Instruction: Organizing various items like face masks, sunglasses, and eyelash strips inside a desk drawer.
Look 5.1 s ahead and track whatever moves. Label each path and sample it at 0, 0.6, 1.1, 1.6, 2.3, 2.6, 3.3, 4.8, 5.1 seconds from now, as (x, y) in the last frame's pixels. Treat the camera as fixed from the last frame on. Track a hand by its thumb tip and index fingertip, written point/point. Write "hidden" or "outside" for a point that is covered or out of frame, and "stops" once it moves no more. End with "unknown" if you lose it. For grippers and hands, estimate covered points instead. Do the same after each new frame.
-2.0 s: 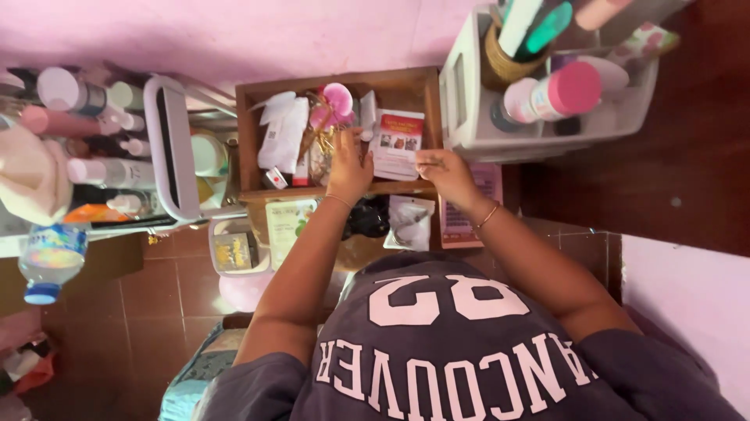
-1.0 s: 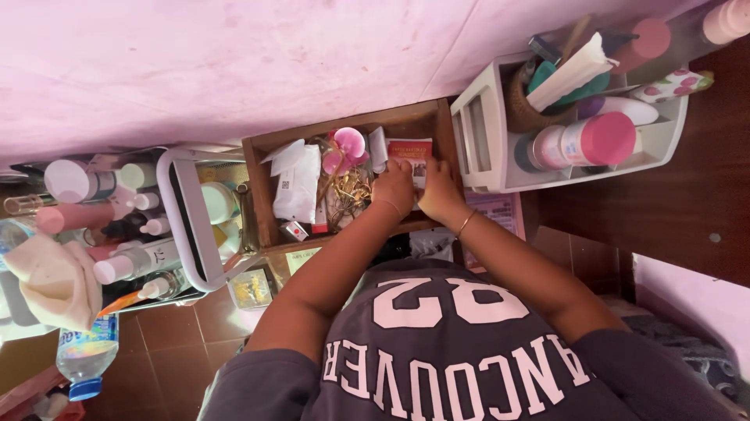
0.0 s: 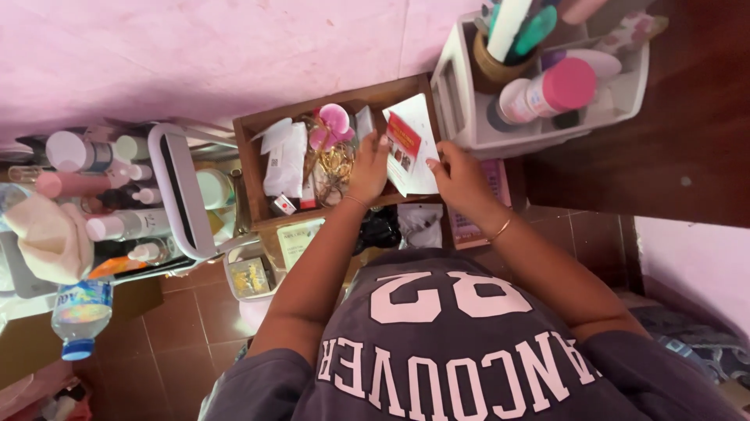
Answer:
red and white booklet: (402, 146) (408, 193) (405, 217) (463, 239) (472, 226) (470, 223) (467, 223) (471, 238) (486, 180)
white paper sheet: (418, 140) (454, 174) (476, 218) (475, 200) hidden hidden hidden hidden hidden
left hand: (385, 143)/(375, 133) (393, 185)/(390, 183) (384, 212)/(383, 211) (444, 245)/(445, 229) (474, 275)/(452, 215) (465, 274)/(466, 216) (457, 269)/(449, 208) (478, 271)/(470, 242) (420, 249)/(414, 230)
right hand: (428, 163)/(433, 152) (474, 203)/(480, 194) (501, 229)/(502, 219) (484, 238)/(495, 221) (483, 236)/(502, 212) (483, 237)/(501, 209) (482, 247)/(497, 210) (477, 238)/(485, 215) (454, 235)/(451, 222)

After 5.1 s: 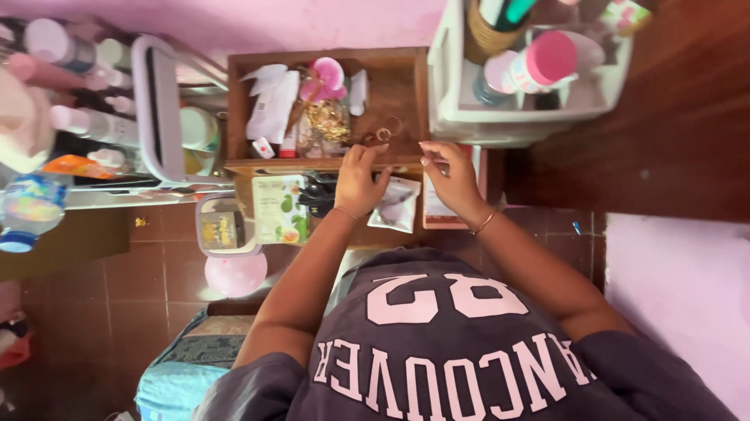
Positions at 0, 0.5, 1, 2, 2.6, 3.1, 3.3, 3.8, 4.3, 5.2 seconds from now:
white packet with QR code: (272, 108) (272, 108) (286, 51) (292, 56) (345, 69) (348, 88) (323, 115) stops
pink flower hair clip: (323, 80) (323, 80) (323, 80) (373, 49) (399, 86) stops
small clear plastic box: hidden hidden hidden (324, 25) (330, 36) (336, 45) (350, 44) (379, 93) (428, 182) (410, 197)
left hand: (388, 169)/(385, 147) (312, 114)/(306, 95) (311, 77)/(298, 51) (328, 83)/(335, 69) (306, 50)/(301, 28) (314, 58)/(307, 36) (297, 57)/(303, 38) (368, 125)/(368, 45) (408, 208)/(417, 158) (402, 239)/(416, 191)
right hand: (424, 161)/(423, 146) (379, 95)/(379, 82) (357, 60)/(373, 36) (388, 52)/(402, 22) (350, 41)/(367, 46) (349, 63)/(359, 50) (363, 47)/(368, 38) (395, 90)/(393, 82) (463, 163)/(458, 161) (441, 235)/(431, 196)

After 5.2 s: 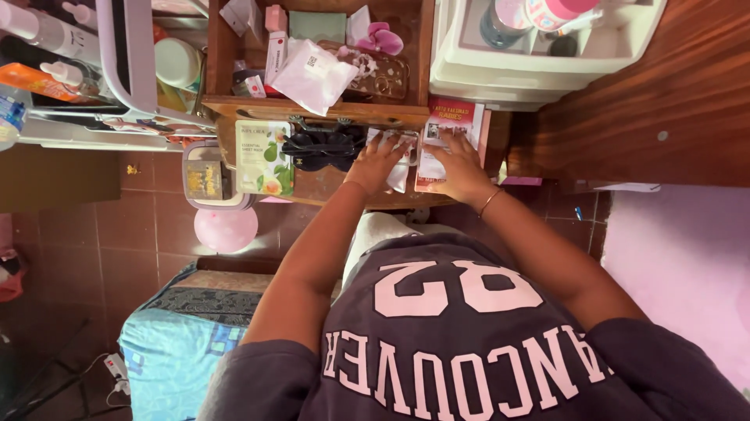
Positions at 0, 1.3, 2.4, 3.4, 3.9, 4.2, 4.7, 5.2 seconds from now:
small clear plastic box: (401, 147) (446, 139) stops
clear floral phone case: (369, 74) (405, 12) (447, 74) (342, 136) (300, 151) (315, 159) (320, 164) (312, 162)
left hand: (388, 191)/(408, 140) (378, 18)/(372, 2) (388, 78)/(392, 56) (287, 144)/(287, 136) (247, 170)/(249, 161) (270, 180)/(274, 175) (280, 187)/(276, 181) (278, 167)/(266, 139)
right hand: (429, 189)/(423, 145) (434, 11)/(441, 24) (425, 85)/(447, 54) (374, 158)/(375, 127) (325, 159)/(323, 138) (316, 170)/(316, 150) (317, 180)/(318, 160) (326, 165)/(327, 149)

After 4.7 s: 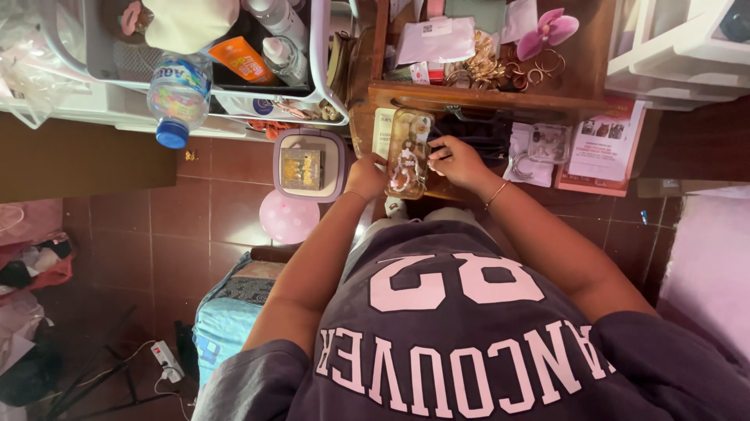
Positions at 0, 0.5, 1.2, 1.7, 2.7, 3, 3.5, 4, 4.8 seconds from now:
mint green pouch: (475, 14) (475, 14) (475, 14) (475, 14) outside outside (534, 16) (515, 92) (504, 99)
left hand: (392, 171)/(385, 166) (412, 149)/(401, 122) (512, 30)/outside outside outside outside (522, 5)/outside (502, 111)/(505, 88) (526, 81)/(525, 75)
right hand: (433, 164)/(431, 146) (455, 148)/(454, 133) (585, 34)/(589, 25) outside outside outside outside (544, 91)/(553, 91) (548, 103)/(561, 77)

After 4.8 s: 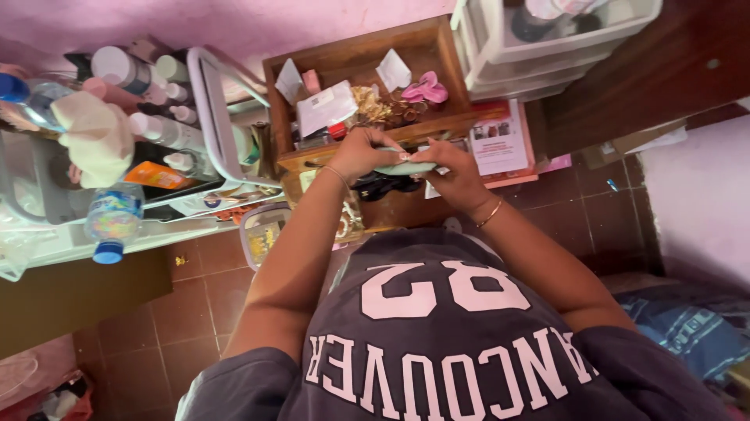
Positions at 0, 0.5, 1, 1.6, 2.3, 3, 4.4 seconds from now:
mint green pouch: (405, 167) (464, 133) (481, 141) (490, 146) (488, 150) hidden (503, 149)
left hand: (401, 159)/(400, 153) (453, 116)/(458, 114) (478, 129)/(467, 121) (483, 159)/(470, 124) (481, 169)/(482, 149) (368, 128)/(363, 111) (371, 71)/(361, 52)
right hand: (419, 173)/(415, 155) (473, 131)/(475, 121) (495, 127)/(497, 115) (491, 134)/(497, 129) (489, 138)/(507, 119) (422, 103)/(425, 85) (378, 47)/(376, 48)

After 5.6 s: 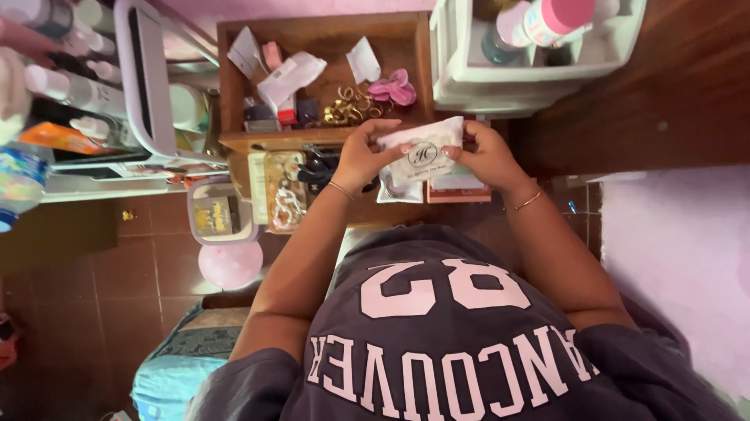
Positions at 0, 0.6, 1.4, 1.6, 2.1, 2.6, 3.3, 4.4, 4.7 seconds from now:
white pouch with round logo: (422, 152) (388, 166) (399, 165) (401, 167) (399, 162) (419, 160) stops
small pink box: (273, 55) (273, 55) (273, 55) (273, 55) (273, 55) (273, 55) (273, 55) (321, 54) (355, 101)
left hand: (407, 154)/(400, 129) (382, 174)/(371, 163) (388, 164)/(371, 157) (381, 168)/(364, 154) (386, 172)/(384, 160) (346, 131)/(348, 121) (278, 37)/(277, 19) (310, 54)/(298, 29) (346, 105)/(338, 80)
right hand: (445, 152)/(444, 138) (466, 140)/(467, 129) (412, 192)/(413, 167) (417, 192)/(415, 167) (422, 170)/(420, 149) (411, 107)/(409, 100) (345, 42)/(343, 35) (334, 65)/(336, 33) (354, 119)/(352, 82)

